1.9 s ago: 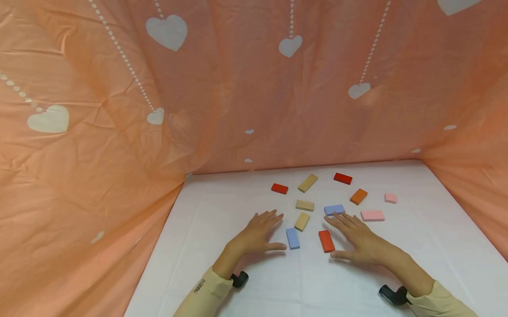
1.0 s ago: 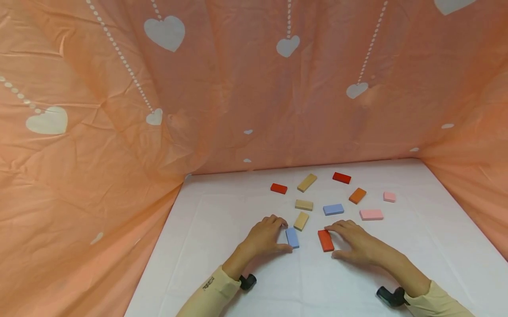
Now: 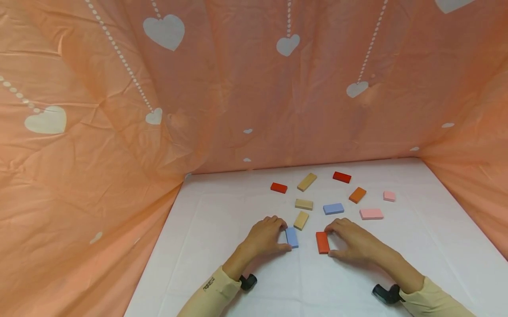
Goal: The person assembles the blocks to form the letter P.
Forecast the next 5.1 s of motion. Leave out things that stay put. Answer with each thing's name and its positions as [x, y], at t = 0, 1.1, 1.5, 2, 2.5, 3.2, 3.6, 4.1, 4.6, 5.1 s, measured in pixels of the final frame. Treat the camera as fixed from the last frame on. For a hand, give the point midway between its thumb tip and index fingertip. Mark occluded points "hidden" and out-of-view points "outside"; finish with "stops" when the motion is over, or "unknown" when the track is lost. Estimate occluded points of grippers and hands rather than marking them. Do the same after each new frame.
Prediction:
red-orange block: [322, 242] [301, 266] [300, 270] stops
light blue block: [291, 237] [293, 241] [297, 243] [297, 244] stops
right hand: [324, 244] [304, 268] [303, 273] [303, 275] [303, 275] [303, 275] [301, 275] [302, 260] [305, 229] [302, 222]

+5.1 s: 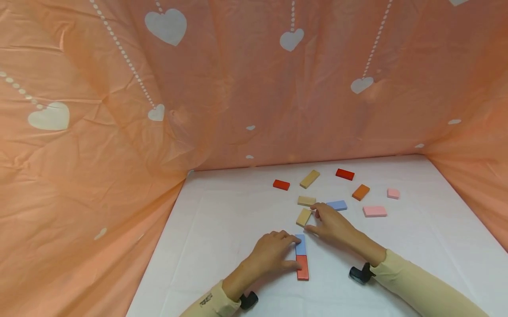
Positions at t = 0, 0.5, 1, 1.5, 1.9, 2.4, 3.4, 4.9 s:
plain wooden block: [304, 217] [303, 216] [302, 218] [298, 224] stops
right hand: [305, 220] [302, 219] [300, 220] [298, 226] [298, 227] [297, 226] [298, 224] [302, 203]

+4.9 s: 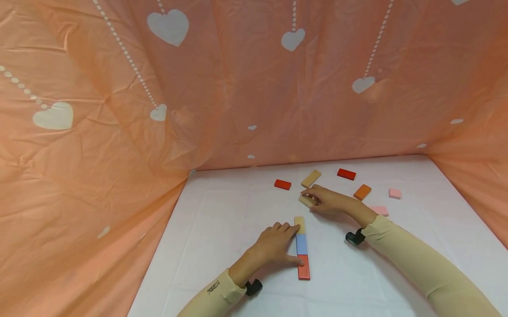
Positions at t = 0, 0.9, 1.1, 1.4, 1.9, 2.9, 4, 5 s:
plain wooden block: [306, 202] [304, 203] [303, 204] [300, 206] stops
right hand: [303, 202] [304, 204] [302, 205] [300, 207] [299, 207] [295, 209] [303, 184] [311, 181]

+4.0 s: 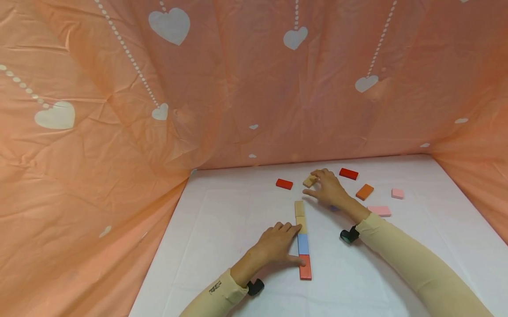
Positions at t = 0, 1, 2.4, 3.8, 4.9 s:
long plain wooden block: [310, 180] [313, 177] [301, 188] [297, 191] [299, 193]
right hand: [305, 184] [313, 180] [301, 188] [296, 191] [286, 185]

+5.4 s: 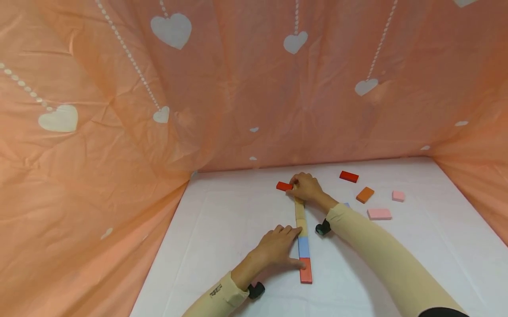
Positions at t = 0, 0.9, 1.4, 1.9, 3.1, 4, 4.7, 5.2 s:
red block: [284, 187] [286, 179] [296, 178] [309, 182] [310, 186] stops
right hand: [286, 189] [287, 182] [299, 179] [312, 181] [312, 186] [313, 184] [326, 197] [337, 209]

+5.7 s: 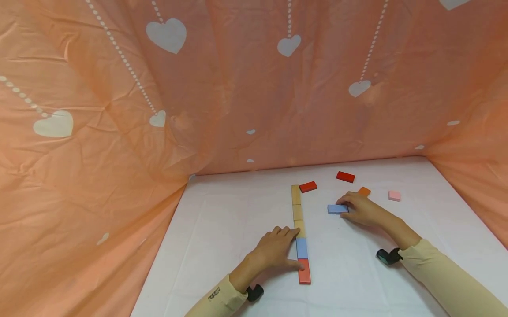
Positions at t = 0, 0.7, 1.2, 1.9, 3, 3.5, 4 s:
light blue block: [337, 209] [332, 197] [328, 188] stops
right hand: [336, 212] [331, 198] [327, 190] [325, 188] [324, 188] [330, 185] [343, 187]

